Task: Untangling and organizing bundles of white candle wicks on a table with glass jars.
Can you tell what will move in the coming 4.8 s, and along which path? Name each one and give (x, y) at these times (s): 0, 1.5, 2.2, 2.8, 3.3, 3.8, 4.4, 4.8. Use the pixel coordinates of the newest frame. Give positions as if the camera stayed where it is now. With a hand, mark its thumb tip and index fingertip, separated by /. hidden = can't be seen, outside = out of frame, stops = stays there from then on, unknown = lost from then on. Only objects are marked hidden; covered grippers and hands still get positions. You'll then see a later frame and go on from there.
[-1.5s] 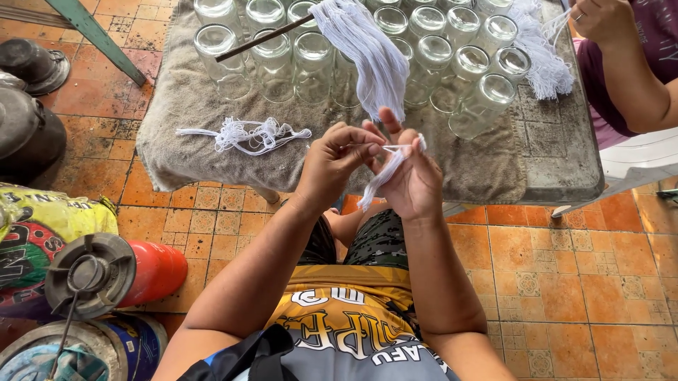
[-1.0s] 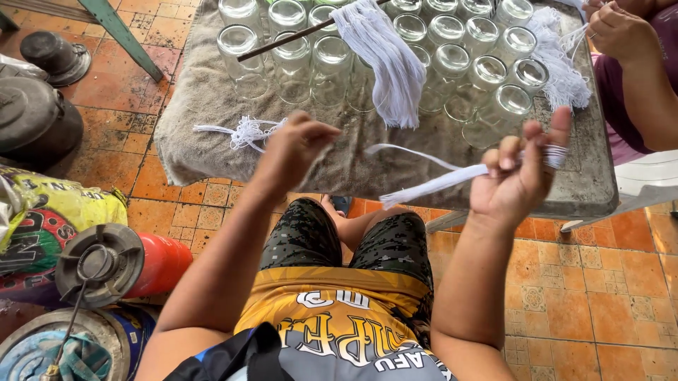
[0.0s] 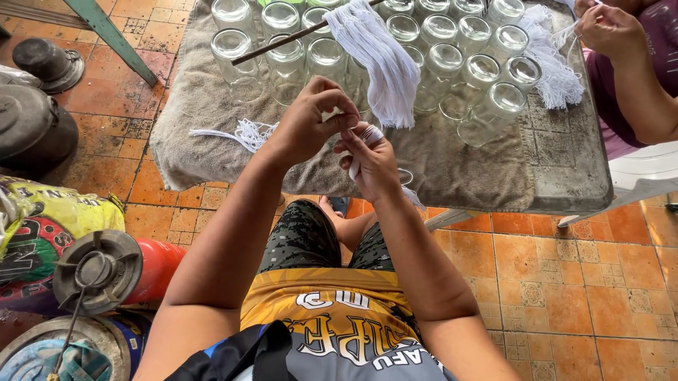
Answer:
folded bundle of white wicks: (369, 138) (486, 137) (409, 168) (425, 171) (483, 163) (452, 147) (458, 178) (457, 177)
tangled clump of white wicks: (249, 134) (219, 128) (241, 127) stops
left hand: (357, 120)/(352, 117) (290, 117)/(291, 113) (329, 140)/(325, 137) (329, 151)/(324, 149) (288, 130)/(282, 127) (399, 150)/(400, 110) (317, 141)/(313, 149) (347, 139)/(349, 134)
right hand: (346, 134)/(341, 130) (448, 126)/(454, 133) (344, 151)/(343, 149) (355, 151)/(354, 144) (500, 127)/(510, 116) (423, 155)/(414, 148) (461, 147)/(451, 138) (461, 148)/(455, 138)

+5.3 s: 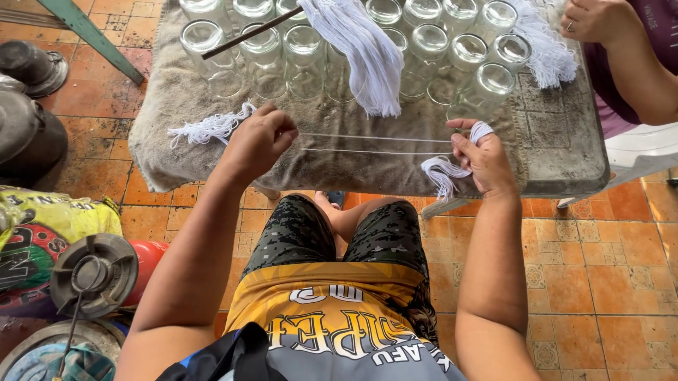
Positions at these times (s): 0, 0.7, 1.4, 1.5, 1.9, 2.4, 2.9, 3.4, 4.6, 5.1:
folded bundle of white wicks: (453, 167) (462, 168) (417, 155) (410, 158) (420, 159) (362, 192) (398, 162) (390, 170) (493, 158) (387, 130)
tangled clump of white wicks: (214, 126) (214, 126) (214, 126) (214, 126) (214, 126) (214, 126) (214, 126) (214, 126) (238, 122) (207, 122)
left hand: (295, 136)/(292, 130) (306, 150)/(297, 147) (362, 138)/(373, 126) (385, 152)/(389, 129) (366, 154)/(364, 152) (354, 145)/(352, 139) (365, 162)/(362, 161) (356, 158)/(356, 154) (242, 126)/(228, 125) (316, 103)/(313, 102)
right hand: (453, 134)/(450, 123) (474, 126)/(472, 111) (365, 156)/(380, 124) (370, 153)/(379, 125) (381, 151)/(394, 129) (371, 153)/(369, 154) (373, 155)/(369, 157) (383, 155)/(374, 158) (479, 137)/(522, 111) (353, 128)/(353, 115)

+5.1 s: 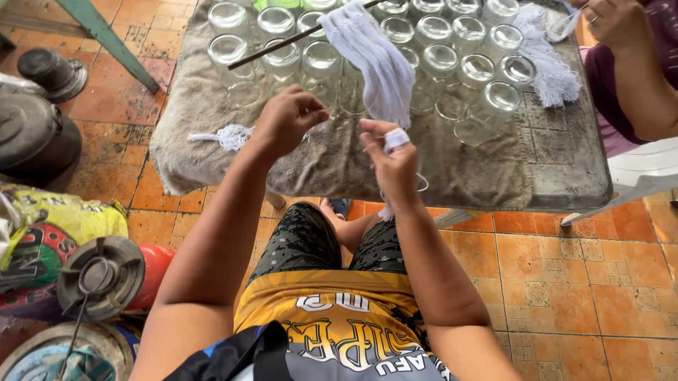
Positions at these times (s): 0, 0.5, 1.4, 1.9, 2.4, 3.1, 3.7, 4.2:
folded bundle of white wicks: (395, 141) (390, 170) (445, 145) (415, 137) (441, 168) (452, 170) (479, 171) (430, 155)
left hand: (327, 114)/(325, 113) (322, 146)/(320, 141) (315, 148)/(321, 139) (365, 161)/(362, 155) (326, 143)/(329, 138) (310, 140)/(317, 125) (307, 128)/(314, 118) (391, 135)/(401, 121)
right hand: (363, 138)/(363, 126) (388, 122)/(385, 129) (410, 147)/(411, 148) (380, 139)/(381, 140) (439, 122)/(434, 121) (457, 134)/(450, 128) (483, 141)/(497, 122) (390, 148)/(403, 118)

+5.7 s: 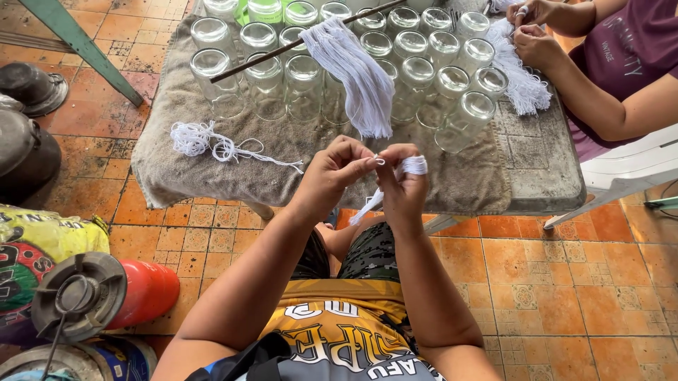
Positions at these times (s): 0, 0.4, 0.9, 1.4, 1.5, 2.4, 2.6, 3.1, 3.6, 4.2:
folded bundle of white wicks: (408, 167) (392, 180) (409, 184) (489, 161) (451, 154) (397, 191) (433, 194) (443, 199) stops
tangled clump of white wicks: (201, 141) (201, 141) (201, 141) (192, 143) (195, 142) (255, 157) (246, 154) (221, 146) stops
left hand: (374, 161)/(373, 163) (373, 164)/(370, 162) (367, 180)/(370, 173) (257, 138)/(256, 147) (278, 139)/(275, 145) (314, 172)/(311, 168) (245, 144)/(244, 139) (361, 151)/(363, 143) (385, 158)/(381, 160) (329, 146)/(331, 142)
right hand: (380, 158)/(382, 160) (406, 154)/(398, 161) (433, 168)/(430, 170) (476, 141)/(499, 123) (422, 150)/(437, 122) (394, 143)/(393, 147) (432, 150)/(433, 152) (444, 156)/(445, 157) (452, 156)/(450, 160) (465, 149)/(462, 150)

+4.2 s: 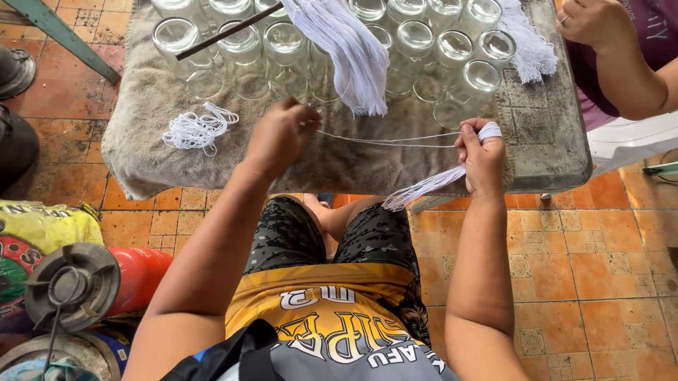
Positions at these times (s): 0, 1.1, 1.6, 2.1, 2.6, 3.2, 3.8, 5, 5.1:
folded bundle of white wicks: (447, 177) (447, 179) (445, 180) (457, 177) (394, 157) (370, 176) (378, 163) (346, 164) (358, 156)
left hand: (318, 125)/(320, 120) (299, 119)/(297, 114) (300, 121)/(296, 119) (295, 121)/(290, 119) (362, 134)/(380, 124) (355, 166)/(357, 165) (332, 158)/(331, 155) (307, 130)/(311, 120) (238, 89)/(243, 71)
right hand: (467, 124)/(463, 125) (457, 132)/(454, 128) (451, 135)/(447, 129) (477, 140)/(490, 119) (353, 158)/(362, 124) (367, 152)/(359, 151) (345, 160)/(345, 162) (349, 133)/(335, 122) (378, 112)/(370, 92)

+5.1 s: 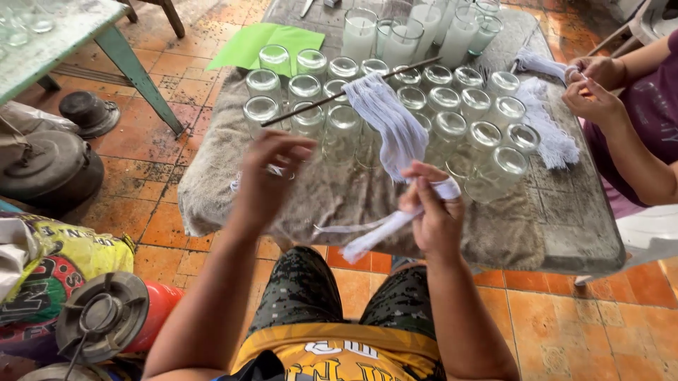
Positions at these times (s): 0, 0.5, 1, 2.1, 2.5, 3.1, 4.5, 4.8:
folded bundle of white wicks: (400, 218) (399, 230) (393, 231) (397, 231) (398, 234) (401, 230) (397, 242) (392, 244)
tangled clump of white wicks: (270, 173) (270, 173) (270, 173) (270, 173) (270, 173) (270, 173) (348, 186) (350, 189)
folded green paper sheet: (267, 45) (267, 45) (275, 31) (291, 26) (323, 21) (401, 36) (402, 67) (402, 67)
left hand: (310, 154)/(319, 142) (211, 60)/(215, 71) (242, 26)/(246, 23) (268, 55)/(267, 55) outside (374, 10)/(368, 18) (346, 175)/(353, 169) (331, 179)/(333, 174)
right hand: (421, 182)/(415, 166) (398, 191)/(397, 176) (391, 197)/(389, 185) (394, 199)/(390, 191) (393, 199)/(390, 190) (398, 193)/(393, 185) (399, 193)/(397, 192) (380, 195)/(380, 192)

